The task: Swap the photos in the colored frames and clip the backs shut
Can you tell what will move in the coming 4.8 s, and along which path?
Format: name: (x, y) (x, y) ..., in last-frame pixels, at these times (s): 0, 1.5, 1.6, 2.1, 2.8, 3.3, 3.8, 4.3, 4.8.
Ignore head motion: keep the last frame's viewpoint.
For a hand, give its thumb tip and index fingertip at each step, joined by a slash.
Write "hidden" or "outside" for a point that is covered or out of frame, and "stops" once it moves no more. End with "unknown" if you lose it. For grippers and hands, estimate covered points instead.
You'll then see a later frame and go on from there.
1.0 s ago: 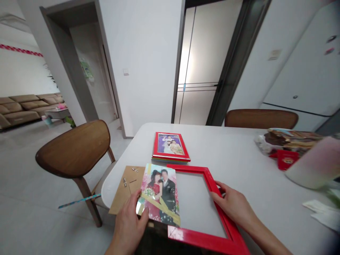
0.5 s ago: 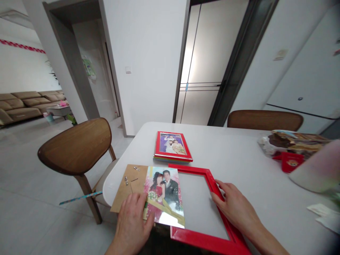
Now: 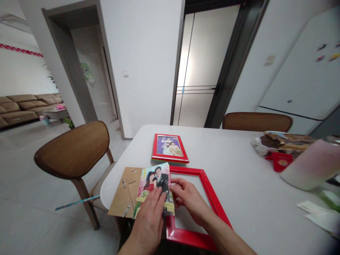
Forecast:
photo of couple in red dress and dark suit: (155, 190) (192, 199) (192, 200) (188, 201) (192, 198) (189, 199) stops
brown backing board with clips: (128, 191) (128, 191) (128, 191) (128, 191) (128, 191) (128, 191) (128, 191) (132, 193) (161, 193)
left hand: (155, 214)/(166, 193) (174, 233)/(180, 210) (158, 230)/(163, 201) outside/(166, 203) (170, 254)/(165, 205) (170, 254)/(165, 204) (184, 254)/(190, 221) (119, 216)/(123, 199) (158, 224)/(157, 200)
right hand: (169, 184)/(165, 181) (201, 187)/(204, 179) (200, 188)/(202, 178) (200, 189)/(196, 181) (204, 184)/(200, 178) (202, 189)/(199, 177) (178, 200)/(171, 187) (136, 224)/(138, 198) (184, 219)/(173, 195)

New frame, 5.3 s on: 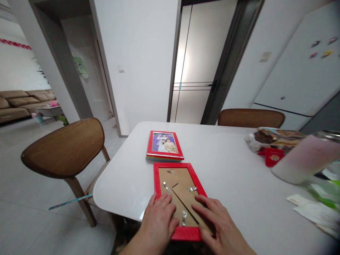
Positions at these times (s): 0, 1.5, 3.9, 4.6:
red picture frame: (181, 195) (178, 190) (232, 174) (229, 177)
left hand: (177, 221)/(179, 211) (173, 239)/(169, 219) (222, 186)/(216, 173) (165, 157)/(164, 155)
right hand: (200, 224)/(190, 207) (181, 224)/(172, 220) (247, 168)/(242, 161) (195, 158)/(193, 150)

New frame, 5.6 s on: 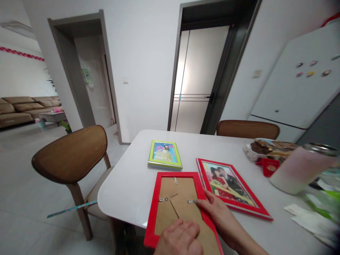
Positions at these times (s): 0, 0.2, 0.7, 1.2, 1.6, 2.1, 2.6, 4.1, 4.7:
red picture frame: (180, 211) (173, 207) (173, 204) (171, 201) (171, 201) (172, 201) (175, 203) (179, 206) (183, 207)
purple wedding photo: hidden hidden hidden hidden hidden hidden hidden (179, 205) (179, 195)
brown backing board with clips: (178, 208) (172, 204) (171, 200) (168, 197) (167, 197) (167, 195) (171, 198) (128, 193) (123, 188)
left hand: (195, 243)/(199, 246) (195, 249)/(193, 242) (155, 203)/(154, 187) (151, 200)/(153, 187) (152, 201)/(154, 187) (152, 201)/(155, 186) (154, 204)/(157, 187) (117, 186)/(116, 180) (201, 229)/(199, 194)
right hand: (197, 196)/(192, 184) (190, 200)/(187, 186) (186, 196)/(182, 193) (159, 194)/(157, 197) (166, 182)/(163, 181) (179, 221)/(168, 218) (178, 225)/(167, 220) (197, 201)/(196, 185) (195, 189)/(200, 176)

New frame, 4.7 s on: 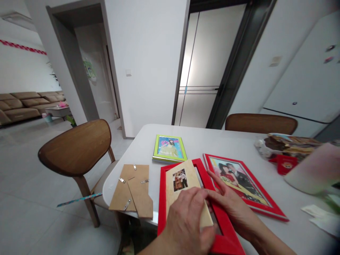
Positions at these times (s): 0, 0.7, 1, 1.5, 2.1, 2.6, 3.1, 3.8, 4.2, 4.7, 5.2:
red picture frame: (192, 205) (188, 202) (189, 201) (189, 201) (189, 201) (189, 201) (189, 201) (189, 201) (189, 201) (189, 196) (188, 195)
purple wedding photo: (185, 191) (156, 194) (157, 194) (153, 185) (192, 201) (191, 197) (190, 196) (185, 197) (187, 199) hidden hidden
brown backing board with clips: (133, 189) (133, 189) (133, 189) (133, 189) (133, 189) (133, 189) (133, 189) (133, 188) (136, 188) (190, 194) (190, 192)
left hand: (212, 230)/(210, 193) (138, 208)/(138, 194) (147, 221)/(152, 198) (149, 207)/(158, 189) (171, 217)/(166, 193) (173, 228)/(178, 211) (173, 225)/(179, 213) (123, 214)/(127, 191) (129, 209)/(131, 194) (183, 226)/(182, 210) (191, 248)/(183, 216)
right hand: (205, 187)/(208, 173) (205, 196)/(206, 188) (196, 193)/(194, 183) (170, 181)/(168, 173) (201, 188)/(193, 176) (199, 183)/(192, 178) (196, 180)/(191, 175) (172, 192)/(169, 180) (149, 207)/(146, 189) (205, 219)/(199, 204) (202, 190)/(197, 188)

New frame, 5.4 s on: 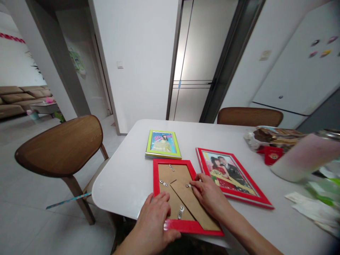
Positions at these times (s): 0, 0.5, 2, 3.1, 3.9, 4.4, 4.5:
red picture frame: (180, 191) (177, 190) (177, 192) (237, 168) (232, 172) stops
purple wedding photo: hidden hidden hidden (237, 166) (231, 171) stops
lime green picture frame: (163, 143) (163, 143) (163, 143) (163, 143) (164, 148) (183, 169) (172, 178)
blue photo of woman in pale gown: (163, 142) (163, 142) (163, 142) (163, 142) (164, 146) (177, 171) hidden
left hand: (179, 241)/(173, 216) (173, 236)/(168, 217) (174, 240)/(169, 205) (222, 182)/(214, 163) (165, 163)/(165, 156) (180, 179)/(174, 160) (170, 177)/(167, 162)
right hand: (194, 185)/(189, 185) (182, 219)/(172, 210) (171, 163)/(171, 166) (250, 163)/(248, 155) (183, 160)/(185, 154) (189, 188)/(194, 159) (179, 211)/(178, 177)

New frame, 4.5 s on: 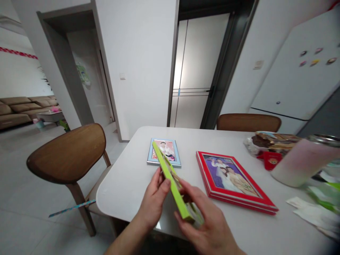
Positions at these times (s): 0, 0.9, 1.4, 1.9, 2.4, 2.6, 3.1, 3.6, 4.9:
lime green picture frame: (173, 181) (172, 197) (170, 195) (171, 196) (171, 196) (172, 196) (172, 196) (177, 201) (178, 201)
blue photo of woman in pale gown: hidden hidden hidden hidden hidden hidden hidden (181, 193) (145, 188)
brown backing board with clips: hidden (170, 195) (168, 192) (169, 195) (169, 195) (170, 194) (169, 195) (154, 190) (119, 189)
left hand: (170, 179)/(168, 167) (152, 200)/(147, 180) (151, 200)/(146, 181) (151, 201)/(147, 181) (151, 201)/(146, 181) (152, 201)/(146, 181) (152, 201)/(147, 181) (141, 184)/(142, 186) (135, 200)/(135, 182)
right hand: (179, 212)/(177, 180) (185, 188)/(180, 187) (160, 190)/(159, 193) (163, 176)/(162, 176) (164, 178)/(161, 173) (172, 210)/(164, 203) (173, 205)/(168, 193) (175, 188)/(172, 179) (194, 190)/(195, 176)

